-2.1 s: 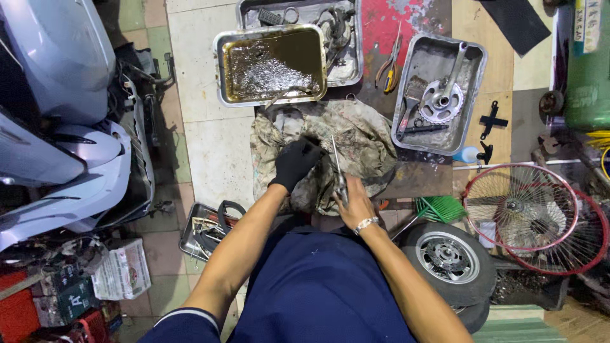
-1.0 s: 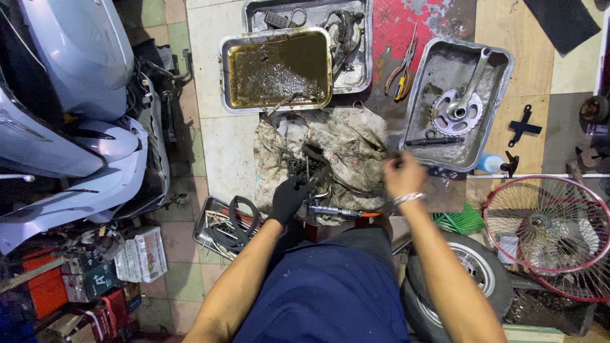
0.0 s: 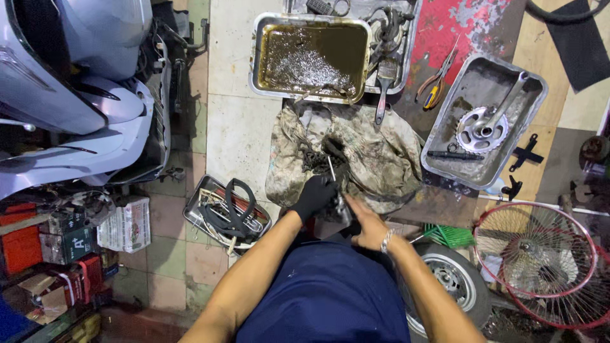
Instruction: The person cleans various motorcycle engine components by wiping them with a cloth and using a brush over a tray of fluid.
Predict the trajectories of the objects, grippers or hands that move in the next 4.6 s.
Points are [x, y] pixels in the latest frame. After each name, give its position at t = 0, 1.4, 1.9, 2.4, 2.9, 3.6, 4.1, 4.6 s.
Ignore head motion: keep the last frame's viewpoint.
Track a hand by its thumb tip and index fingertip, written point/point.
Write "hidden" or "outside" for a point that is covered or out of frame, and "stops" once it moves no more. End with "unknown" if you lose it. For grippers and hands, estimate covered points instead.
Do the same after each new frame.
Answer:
metal air blow gun: [341, 202] [349, 199] [342, 196] [344, 213] [343, 214] [362, 224] [345, 229] [342, 232]
greasy metal chain: [314, 159] [304, 149] [316, 135] [318, 159] [295, 175] [322, 173] [322, 176] [323, 178]
left hand: [339, 183]/[334, 189] [298, 161]/[293, 158] [314, 153]/[304, 139] [289, 168]/[294, 155] [276, 201]/[277, 174] [313, 158]/[335, 152] [317, 159]/[338, 161] [315, 158]/[334, 158]
right hand: [353, 232]/[348, 192] [340, 203]/[360, 196] [333, 200]/[345, 195] [335, 218]/[345, 217] [334, 218]/[346, 217] [352, 228]/[364, 224] [337, 237]/[347, 231] [336, 240]/[347, 235]

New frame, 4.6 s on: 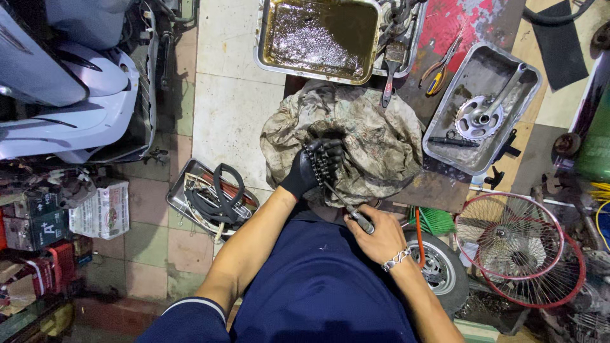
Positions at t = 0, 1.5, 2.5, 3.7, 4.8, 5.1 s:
metal air blow gun: [352, 212] [352, 199] [400, 189] [372, 189] [356, 190] [356, 185]
greasy metal chain: [323, 163] [321, 167] [340, 152] [335, 145] [326, 149] [325, 150]
left hand: [320, 141]/[339, 141] [320, 147]/[338, 150] [344, 162]/[346, 147] [325, 134]/[336, 132] [326, 146]/[335, 142] [330, 150]/[337, 144]
right hand: [347, 220]/[356, 215] [344, 205]/[353, 199] [390, 190]/[396, 188] [364, 197]/[373, 183] [346, 191]/[360, 186] [345, 185]/[358, 186]

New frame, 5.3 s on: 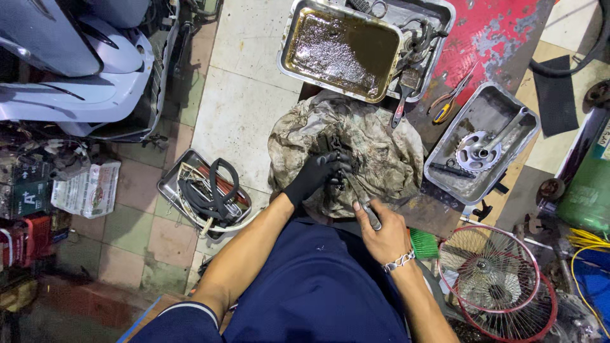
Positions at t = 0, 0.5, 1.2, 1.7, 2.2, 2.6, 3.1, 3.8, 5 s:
metal air blow gun: [366, 207] [364, 203] [361, 210] [358, 210] [346, 201] [343, 187] [353, 198] [369, 207] [362, 208]
greasy metal chain: [337, 166] [337, 164] [337, 161] [336, 156] [332, 154] [332, 153] [333, 157] [344, 157] [344, 160]
left hand: [340, 163]/[348, 160] [336, 161]/[344, 157] [331, 158]/[339, 155] [320, 150]/[327, 146] [309, 140]/[313, 135] [311, 142]/[315, 139] [311, 143]/[316, 140] [331, 171]/[336, 164] [329, 177]/[322, 174]
right hand: [357, 206]/[368, 208] [354, 202]/[365, 203] [351, 210]/[363, 213] [350, 211]/[358, 211] [339, 199]/[350, 200] [336, 184]/[349, 184] [346, 196]/[359, 196] [363, 206]/[371, 204] [354, 207]/[361, 205]

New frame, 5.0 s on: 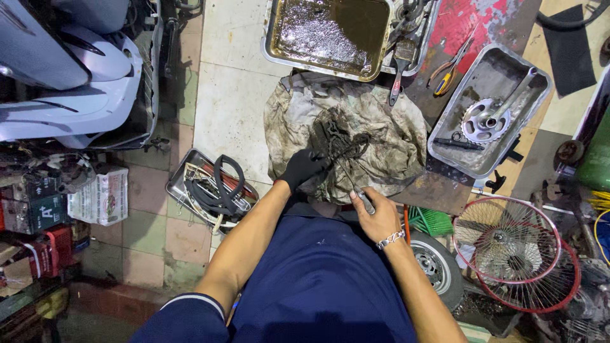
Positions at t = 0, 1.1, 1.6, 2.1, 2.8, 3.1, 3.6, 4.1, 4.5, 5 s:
metal air blow gun: [360, 194] [351, 198] [358, 188] [349, 189] [350, 183] [351, 183] [356, 173] [377, 178] [379, 185] [373, 197]
left hand: [327, 164]/[320, 162] [318, 168]/[327, 159] [316, 174]/[324, 150] [315, 173]/[325, 151] [317, 173]/[326, 151] [318, 173]/[327, 151] [321, 172]/[326, 152] [317, 175]/[323, 161] [338, 151]/[339, 141] [339, 159]/[340, 147]
right hand: [352, 195]/[360, 191] [345, 202]/[356, 205] [349, 189]/[359, 189] [340, 190]/[353, 184] [341, 182]/[355, 178] [343, 182]/[357, 177] [347, 173]/[360, 172] [370, 178]/[382, 175] [373, 184]/[385, 182] [366, 196]/[376, 193]

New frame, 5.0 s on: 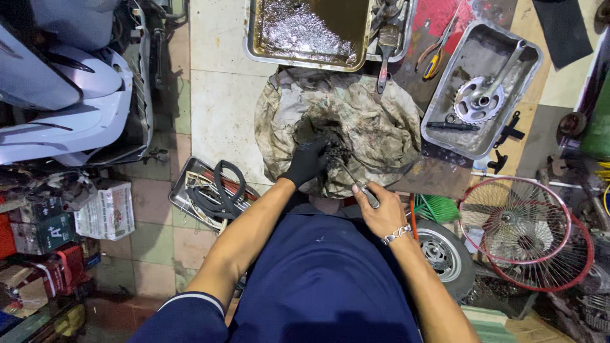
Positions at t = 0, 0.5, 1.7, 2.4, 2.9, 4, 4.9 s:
metal air blow gun: [363, 190] [363, 183] [367, 181] [367, 177] [357, 178] [357, 169] [361, 182]
greasy metal chain: [334, 151] [331, 152] [330, 160] [324, 158] [325, 161] [449, 72] [451, 97]
left hand: [330, 155]/[330, 143] [332, 158]/[332, 145] [323, 168]/[329, 158] [319, 170]/[320, 161] [319, 169]/[321, 156] [487, 80]/[474, 72] [471, 92]/[466, 80]
right hand: [354, 189]/[367, 185] [352, 181]/[366, 178] [358, 179]/[371, 177] [358, 175]/[372, 174] [350, 178]/[361, 174] [353, 178]/[361, 166] [359, 192]/[363, 183]

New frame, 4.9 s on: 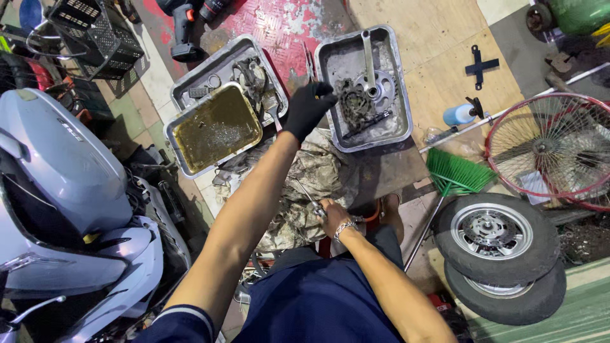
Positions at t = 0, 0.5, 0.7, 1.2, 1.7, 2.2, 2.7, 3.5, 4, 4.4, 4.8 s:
metal air blow gun: [317, 208] [299, 197] [289, 195] [269, 197] [270, 194] [283, 199] [287, 201] [272, 193] stops
metal tray of dirty brown fluid: [213, 130] [213, 130] [213, 130] [213, 130] [213, 130] [213, 130] [213, 130] [213, 130] [213, 130] [211, 113] [216, 115]
left hand: [334, 98]/[329, 91] [260, 167]/[259, 165] [219, 158]/[216, 158] [197, 110]/[197, 109] [198, 117]/[196, 118] [282, 110]/[283, 116] [266, 116]/[266, 120] [199, 103]/[199, 104] [199, 106]/[196, 105] [192, 104]/[195, 102] [201, 100]/[201, 101]
right hand: [320, 218]/[321, 208] [301, 207]/[298, 191] [294, 209]/[290, 188] [273, 212]/[270, 187] [273, 210]/[271, 184] [293, 209]/[289, 194] [294, 208]/[291, 194] [277, 203]/[271, 186] stops

